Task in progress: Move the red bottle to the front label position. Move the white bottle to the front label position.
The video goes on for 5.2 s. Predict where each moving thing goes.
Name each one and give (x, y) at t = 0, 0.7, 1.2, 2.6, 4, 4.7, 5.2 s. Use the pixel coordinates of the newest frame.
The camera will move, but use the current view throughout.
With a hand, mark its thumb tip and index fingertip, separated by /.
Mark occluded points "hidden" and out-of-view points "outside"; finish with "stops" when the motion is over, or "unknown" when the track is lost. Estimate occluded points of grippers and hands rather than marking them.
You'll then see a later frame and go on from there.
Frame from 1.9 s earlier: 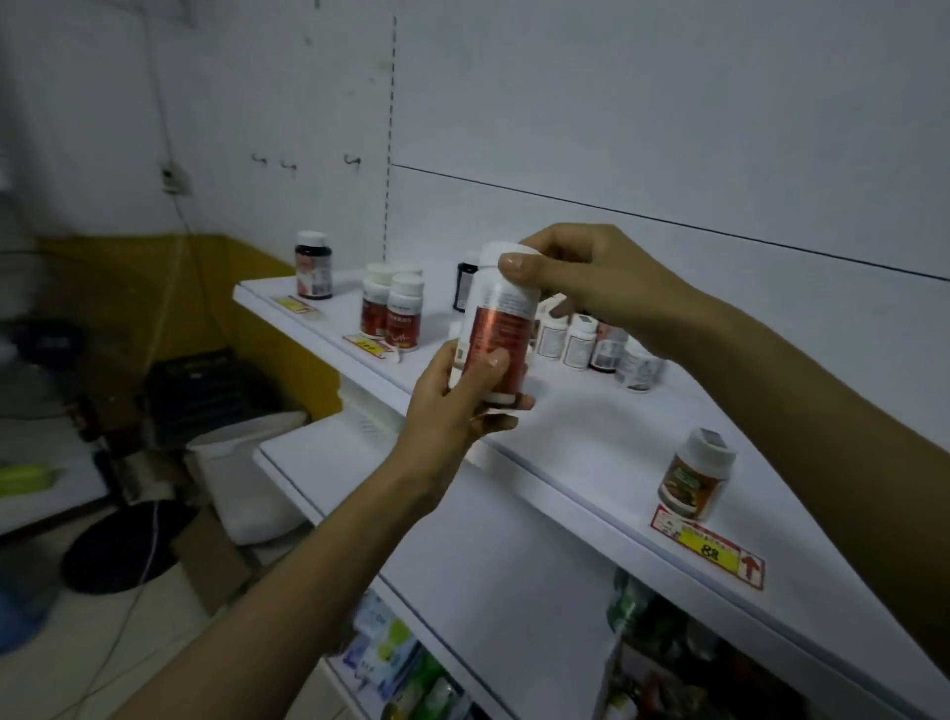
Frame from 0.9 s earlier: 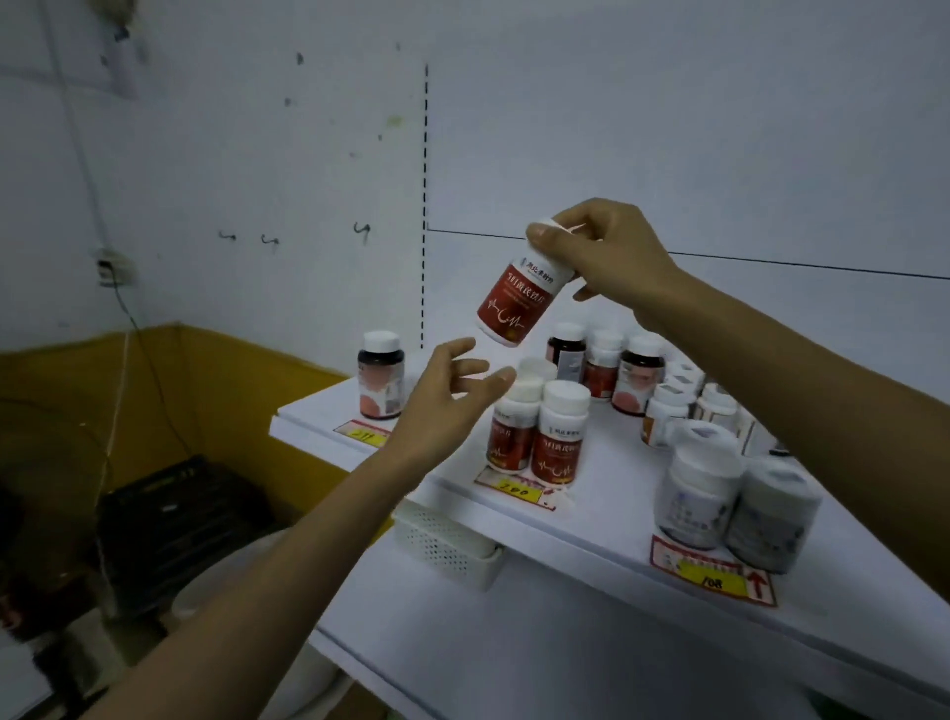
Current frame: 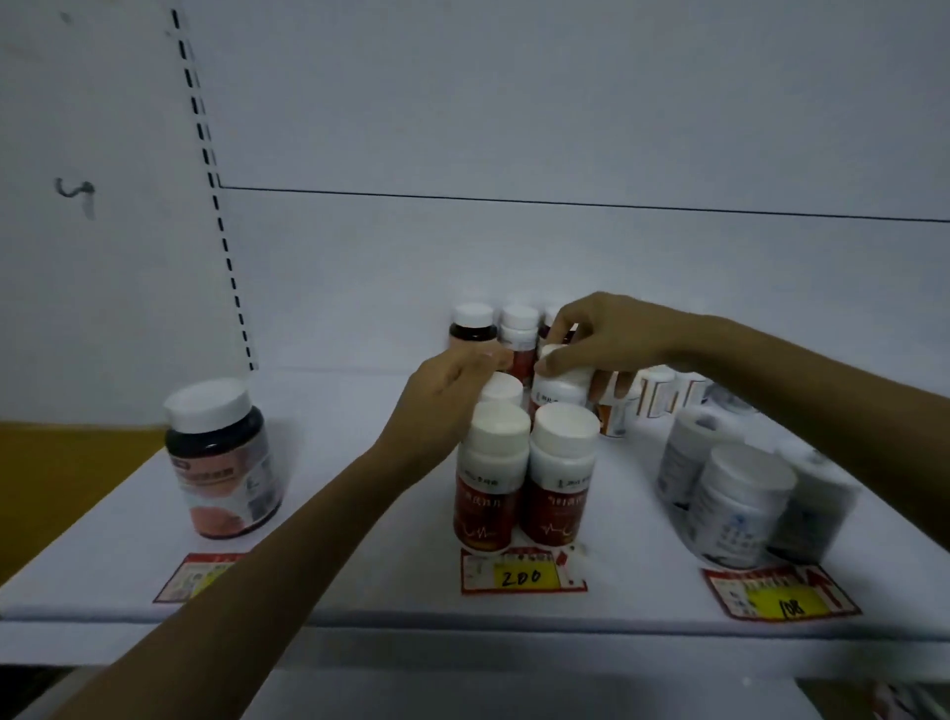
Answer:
red-label bottle with white cap: (560, 395) (553, 421) stops
small white bottle with orange-green label: (617, 400) (617, 400) (614, 398) outside outside outside outside
left hand: (489, 347)/(515, 353) (519, 283)/(542, 299) (615, 292)/(612, 299) outside outside outside outside
right hand: (535, 366)/(548, 354) (565, 339)/(561, 343) (619, 385)/(605, 356) outside outside outside outside

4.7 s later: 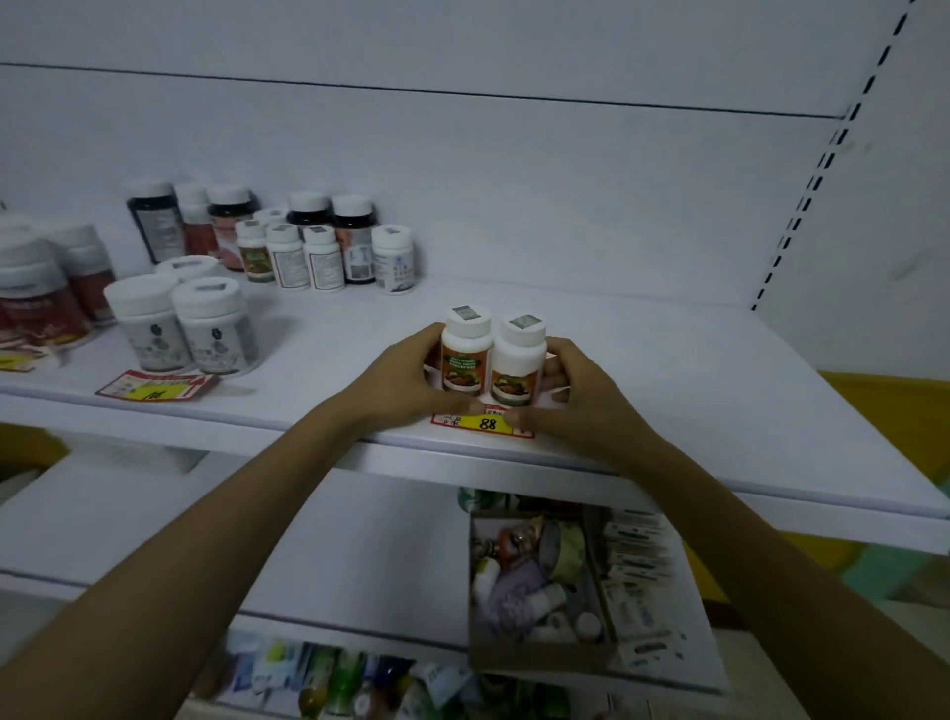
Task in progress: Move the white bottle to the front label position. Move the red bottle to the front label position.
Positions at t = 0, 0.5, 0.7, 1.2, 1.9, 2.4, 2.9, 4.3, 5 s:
small white bottle with orange-green label: (255, 251) (255, 251) (255, 251) (255, 251) (255, 251) (245, 246) (186, 152) (468, 239) (474, 300)
left hand: (485, 403)/(479, 335) (485, 392)/(473, 320) (457, 356)/(450, 276) (185, 231)/(199, 170) (193, 214)/(214, 166) (176, 207)/(198, 167) (191, 169)/(187, 124) (444, 325)/(422, 253) (464, 409)/(444, 335)
right hand: (501, 413)/(521, 345) (506, 394)/(527, 338) (500, 319)/(553, 266) (231, 213)/(265, 197) (230, 214)/(253, 195) (234, 240)/(242, 215) (170, 115)/(192, 125) (451, 197)/(467, 184) (453, 293)/(463, 284)

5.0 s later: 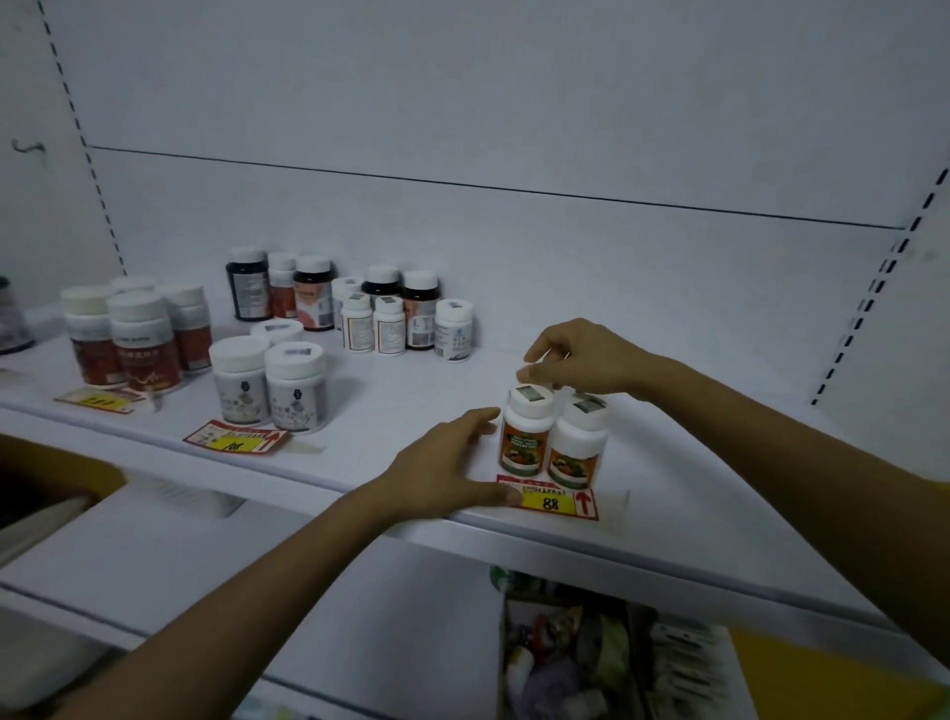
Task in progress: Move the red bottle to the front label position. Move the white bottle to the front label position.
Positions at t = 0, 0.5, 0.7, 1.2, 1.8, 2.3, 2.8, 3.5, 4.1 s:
red-label bottle with white cap: (282, 285) (282, 285) (282, 285) (282, 285) (282, 285) (282, 285) (274, 286) (204, 240) (3, 159)
left hand: (522, 489)/(503, 410) (525, 480)/(510, 416) (520, 472)/(503, 405) (283, 329)/(297, 277) (13, 299)/(27, 240) (120, 209)/(150, 202) (165, 215)/(194, 216) (45, 194)/(83, 184) outside/(34, 158)
right hand: (517, 372)/(525, 363) (518, 360)/(526, 356) (498, 346)/(508, 340) (306, 278)/(324, 279) (98, 239)/(123, 232) (206, 226)/(226, 215) (265, 265)/(283, 250) (199, 212)/(215, 200) (10, 122)/outside

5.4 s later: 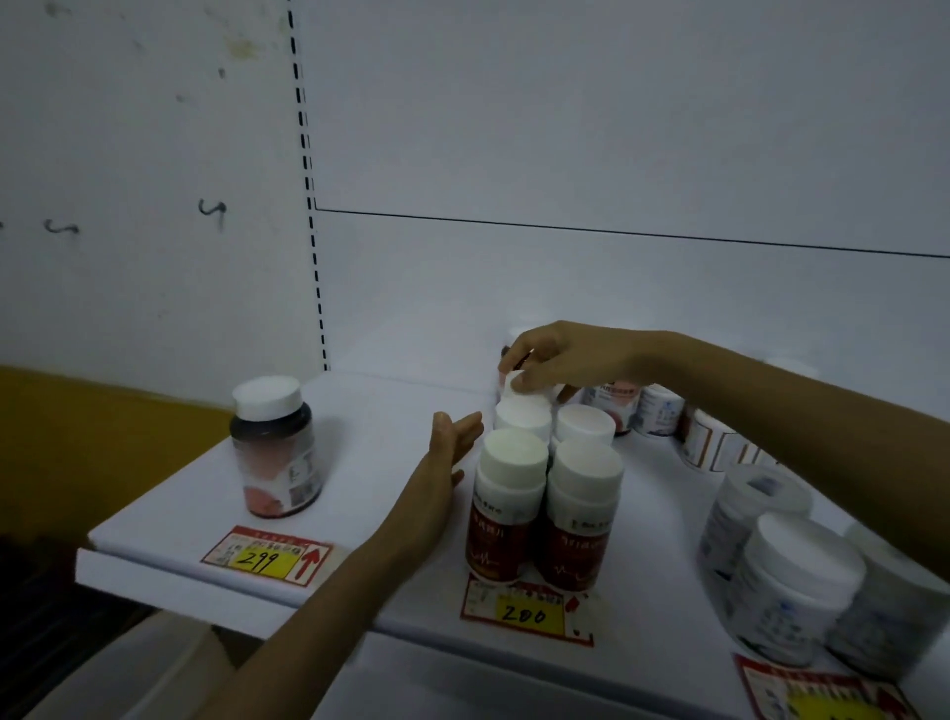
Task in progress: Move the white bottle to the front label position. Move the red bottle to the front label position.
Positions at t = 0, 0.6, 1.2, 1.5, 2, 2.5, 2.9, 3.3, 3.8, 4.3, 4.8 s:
dark bottle with pink label: (518, 370) (518, 370) (518, 370) (518, 370) (517, 368) (459, 313) (407, 287) (357, 365) (160, 570) (117, 578) (338, 453)
left hand: (445, 417)/(482, 411) (462, 426)/(506, 414) (466, 420)/(511, 412) (452, 425)/(479, 411) (441, 419)/(468, 411) (433, 373)/(410, 332) (427, 352)/(388, 294) (402, 431)/(298, 362) (83, 690)/(130, 513) (135, 681)/(76, 597) (248, 496)/(232, 399)
right hand: (513, 382)/(499, 373) (516, 386)/(501, 379) (510, 358)/(503, 355) (511, 329)/(514, 307) (510, 349)/(513, 327) (456, 265)/(464, 229) (432, 182)/(430, 157) (414, 347)/(476, 295) (157, 585)/(245, 521) (107, 593)/(171, 544) (333, 459)/(393, 417)

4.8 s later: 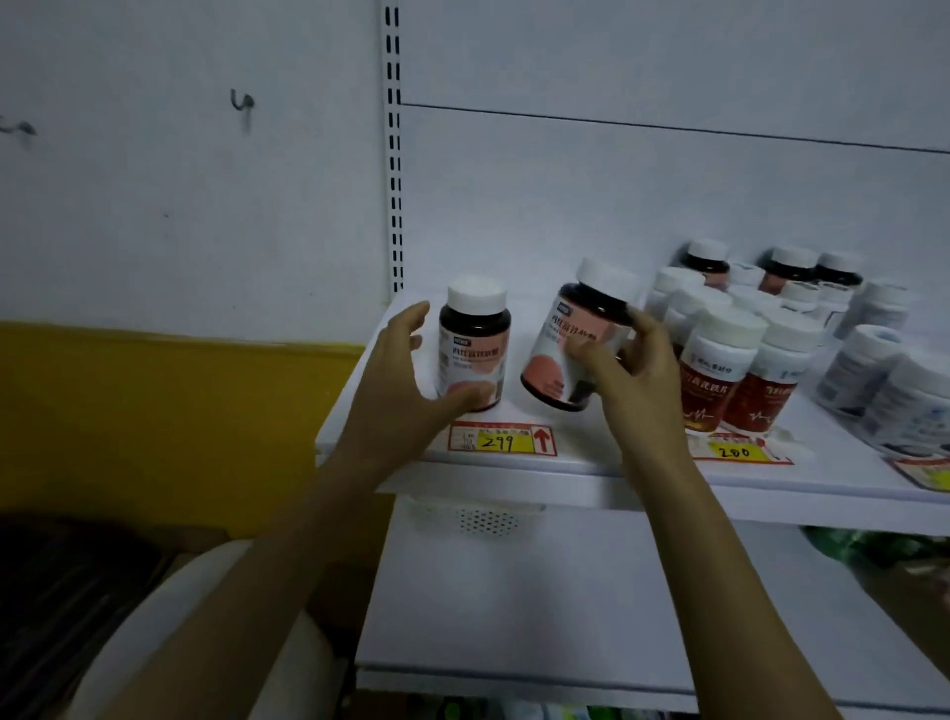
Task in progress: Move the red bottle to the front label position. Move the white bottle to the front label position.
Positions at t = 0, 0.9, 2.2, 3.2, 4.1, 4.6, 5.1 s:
dark bottle with pink label: (579, 337) (547, 350) (545, 344) (545, 344) (545, 344) (545, 344) hidden
small white bottle with orange-green label: (797, 313) (797, 313) (797, 313) (811, 308) (874, 263) outside outside
left hand: (492, 386)/(428, 301) (495, 397)/(457, 333) (660, 200)/(649, 120) (851, 292)/(825, 268) (898, 250)/(876, 192) outside outside
right hand: (575, 342)/(613, 302) (513, 392)/(556, 347) (710, 164)/(729, 142) (829, 299)/(799, 267) (878, 241)/(861, 213) outside outside

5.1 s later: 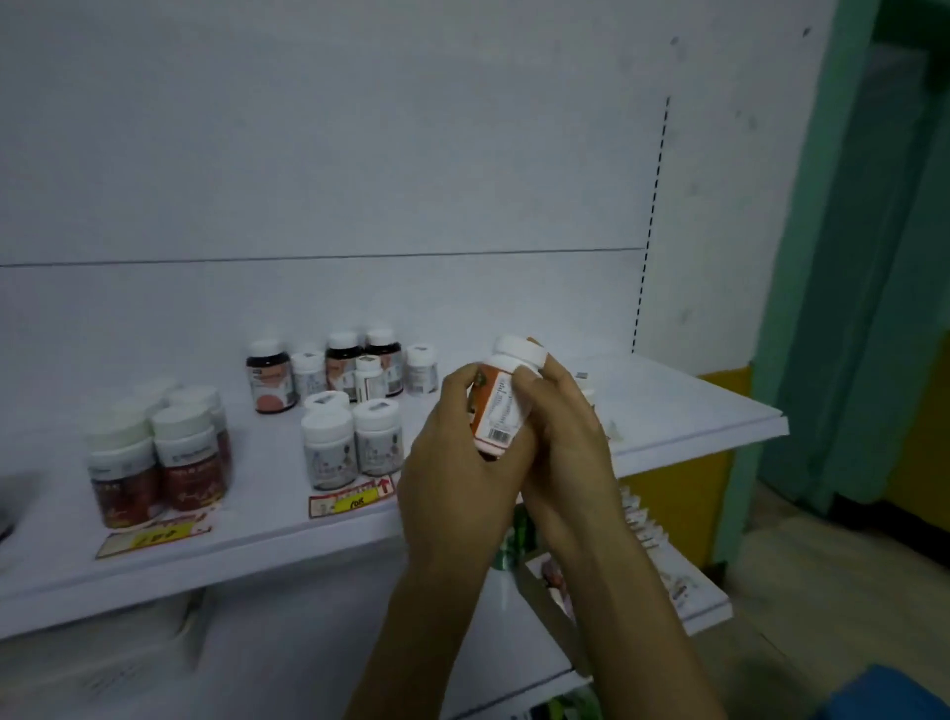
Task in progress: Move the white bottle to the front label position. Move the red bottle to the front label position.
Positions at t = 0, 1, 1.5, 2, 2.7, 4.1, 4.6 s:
small white bottle with orange-green label: (502, 395) (769, 441) (777, 440) (655, 331) (559, 368) (588, 361) hidden
left hand: (534, 407)/(484, 361) (781, 486)/(719, 438) (776, 488)/(727, 431) (623, 407)/(579, 370) (578, 410)/(515, 365) (558, 361)/(491, 319) (379, 355)/(351, 297)
right hand: (511, 379)/(507, 351) (759, 451)/(714, 416) (745, 453)/(732, 412) (634, 324)/(646, 305) (555, 371)/(540, 372) (530, 313)/(520, 300) (352, 320)/(363, 301)

